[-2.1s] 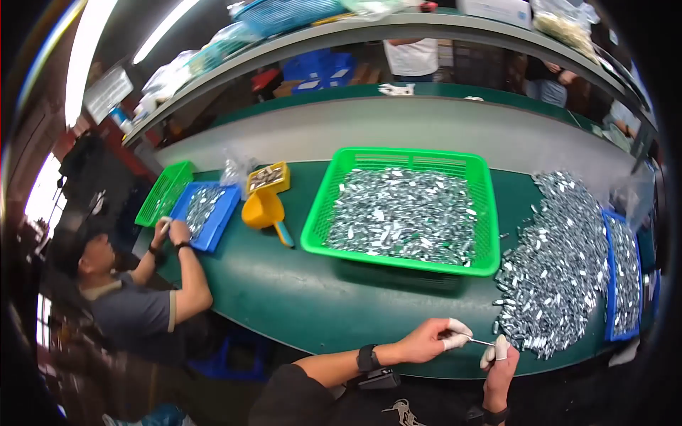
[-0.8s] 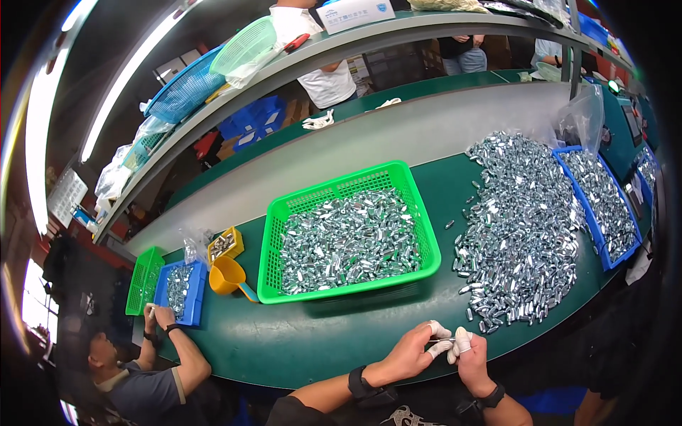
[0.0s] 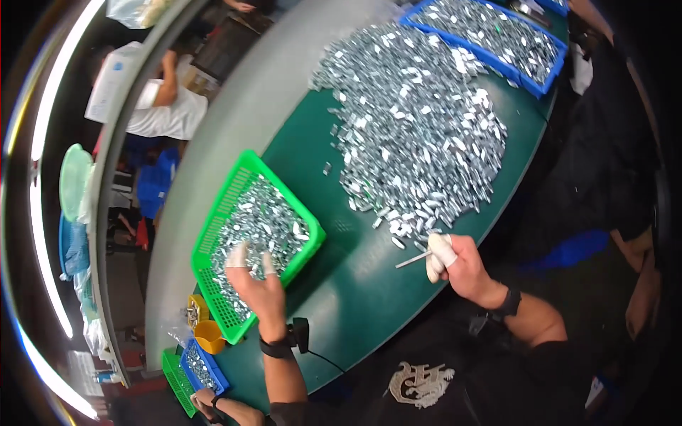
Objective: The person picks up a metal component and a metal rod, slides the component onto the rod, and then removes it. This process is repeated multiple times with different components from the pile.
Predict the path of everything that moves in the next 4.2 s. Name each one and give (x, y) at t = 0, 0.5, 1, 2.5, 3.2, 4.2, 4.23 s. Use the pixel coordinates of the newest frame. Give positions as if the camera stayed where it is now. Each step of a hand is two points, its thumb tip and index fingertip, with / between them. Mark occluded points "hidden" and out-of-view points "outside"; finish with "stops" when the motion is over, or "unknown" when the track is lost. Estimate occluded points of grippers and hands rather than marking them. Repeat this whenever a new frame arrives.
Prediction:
thin metal rod: (416, 259) (440, 255) (406, 273) (397, 291) (411, 260) (420, 276) (420, 275)
small silver metal sleeve: hidden hidden (383, 283) (389, 296) hidden hidden hidden
left hand: (267, 255)/(254, 249) (372, 225)/(364, 219) (386, 290)/(382, 274) (386, 300)/(384, 293) (319, 269)/(312, 266) (386, 261)/(381, 249) (384, 263)/(379, 252)
right hand: (433, 235)/(440, 268) (460, 233)/(464, 267) (425, 252)/(430, 280) (404, 280)/(409, 297) (429, 242)/(431, 275) (436, 256)/(439, 286) (436, 255)/(439, 285)

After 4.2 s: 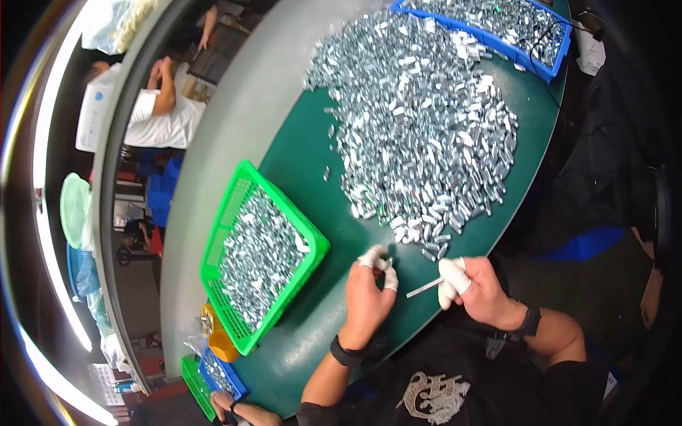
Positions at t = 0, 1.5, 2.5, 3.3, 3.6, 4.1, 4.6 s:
thin metal rod: (426, 286) (400, 299) (395, 285) (452, 260) (448, 265) (434, 264) (406, 283)
small silver metal sleeve: (386, 262) (391, 302) (362, 299) hidden hidden hidden hidden
small silver metal sleeve: hidden hidden hidden hidden hidden (371, 255) (380, 294)
left hand: (391, 269)/(385, 258) (393, 307)/(386, 303) (361, 300)/(350, 295) (403, 237)/(387, 223) (402, 239)/(390, 226) (374, 260)/(366, 253) (376, 295)/(371, 282)
right hand: (443, 266)/(446, 296) (409, 282)/(417, 308) (410, 267)/(422, 295) (472, 237)/(474, 271) (467, 244)/(470, 275) (449, 244)/(456, 276) (423, 265)/(429, 291)

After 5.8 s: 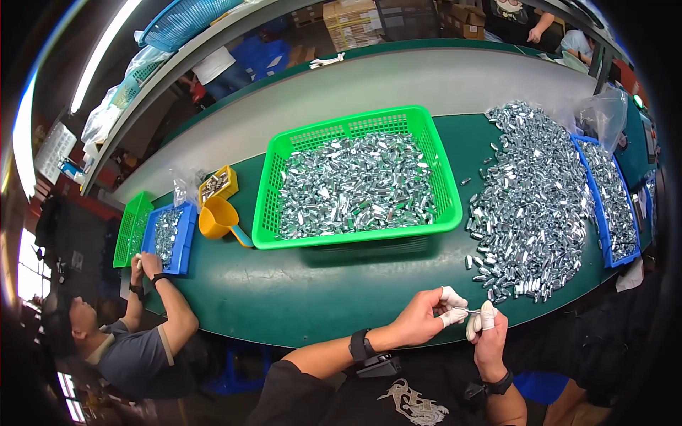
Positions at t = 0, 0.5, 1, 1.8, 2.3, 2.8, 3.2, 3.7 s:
thin metal rod: (471, 312) (467, 315) (463, 310) (489, 299) (491, 306) (488, 304) (485, 302) (476, 300)
small silver metal sleeve: (460, 310) (451, 311) (467, 311) (399, 218) hidden hidden hidden hidden
small silver metal sleeve: hidden hidden hidden hidden hidden hidden (442, 269) (448, 284)
left hand: (458, 313)/(462, 305) (458, 319)/(460, 311) (468, 311)/(470, 297) (398, 226)/(399, 216) (471, 261)/(471, 244) (453, 267)/(452, 256) (444, 273)/(440, 265) (449, 295)/(449, 281)
right hand: (488, 303)/(477, 327) (484, 306)/(473, 328) (482, 304)/(473, 326) (508, 291)/(495, 316) (510, 300)/(495, 324) unknown

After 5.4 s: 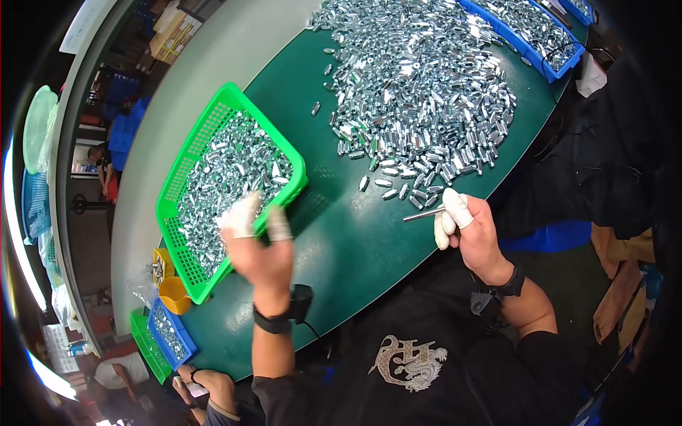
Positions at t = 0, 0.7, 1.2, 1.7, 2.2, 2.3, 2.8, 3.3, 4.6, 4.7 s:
thin metal rod: (425, 214) (430, 219) (434, 223) (439, 210) (418, 204) (419, 203) (418, 212) (392, 232) (400, 245) (402, 238)
small silver metal sleeve: hidden hidden hidden (312, 243) (153, 290) (149, 284) hidden hidden hidden hidden
left hand: (272, 206)/(264, 196) (350, 153)/(347, 144) (356, 162)/(352, 156) (306, 246)/(302, 243) (155, 289)/(154, 290) (150, 284)/(149, 286) (137, 289)/(139, 290) (299, 268)/(287, 261) (373, 257)/(368, 240) (369, 256)/(363, 237)

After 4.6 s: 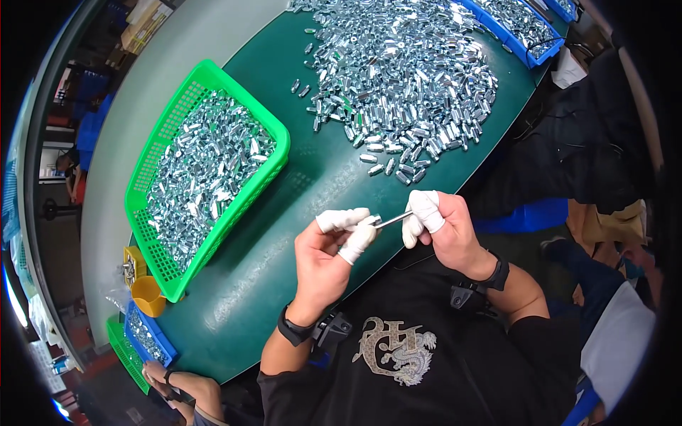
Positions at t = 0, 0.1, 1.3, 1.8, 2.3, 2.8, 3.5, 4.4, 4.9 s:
thin metal rod: (395, 218) (396, 210) (378, 225) (414, 189) (439, 188) (415, 195) (388, 210) (381, 229) (398, 217)
small silver metal sleeve: (369, 222) (358, 218) (375, 226) (216, 178) hidden hidden hidden hidden hidden
small silver metal sleeve: hidden hidden hidden hidden hidden (364, 194) (354, 218) (382, 231) (382, 224)
left hand: (365, 233)/(360, 215) (362, 232)/(355, 212) (378, 230)/(376, 222) (232, 185)/(217, 179) (394, 179)/(378, 162) (364, 201)/(356, 195) (351, 227)/(348, 207) (385, 238)/(380, 226) (370, 225)/(368, 218)
right hand: (417, 199)/(412, 224) (421, 193)/(414, 220) (389, 209)/(395, 236) (433, 169)/(435, 203) (457, 167)/(458, 201) (441, 173)/(442, 208) (416, 193)/(412, 224) (400, 211)/(402, 239) (415, 191)/(422, 225)

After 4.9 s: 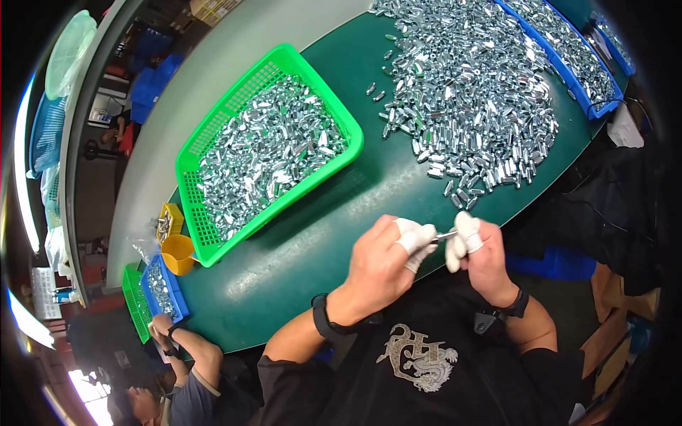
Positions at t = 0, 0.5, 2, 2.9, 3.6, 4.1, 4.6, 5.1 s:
thin metal rod: (445, 235) (484, 209) (443, 245) (423, 242) (480, 213) (495, 224) (454, 217) (424, 242)
small silver metal sleeve: hidden hidden (434, 249) (428, 240) (286, 159) hidden hidden hidden
small silver metal sleeve: hidden hidden hidden hidden hidden hidden (411, 211) (432, 240)
left hand: (419, 237)/(420, 230) (404, 191)/(402, 175) (432, 257)/(431, 239) (433, 249)/(428, 229) (301, 170)/(292, 151) (431, 183)/(436, 172) (413, 221)/(409, 206) (429, 248)/(425, 232)
right hand: (466, 215)/(465, 248) (511, 197)/(503, 232) (449, 229)/(452, 261) (448, 221)/(449, 255) (508, 198)/(501, 234) (518, 211)/(509, 244) (484, 202)/(476, 233) (448, 227)/(444, 253)

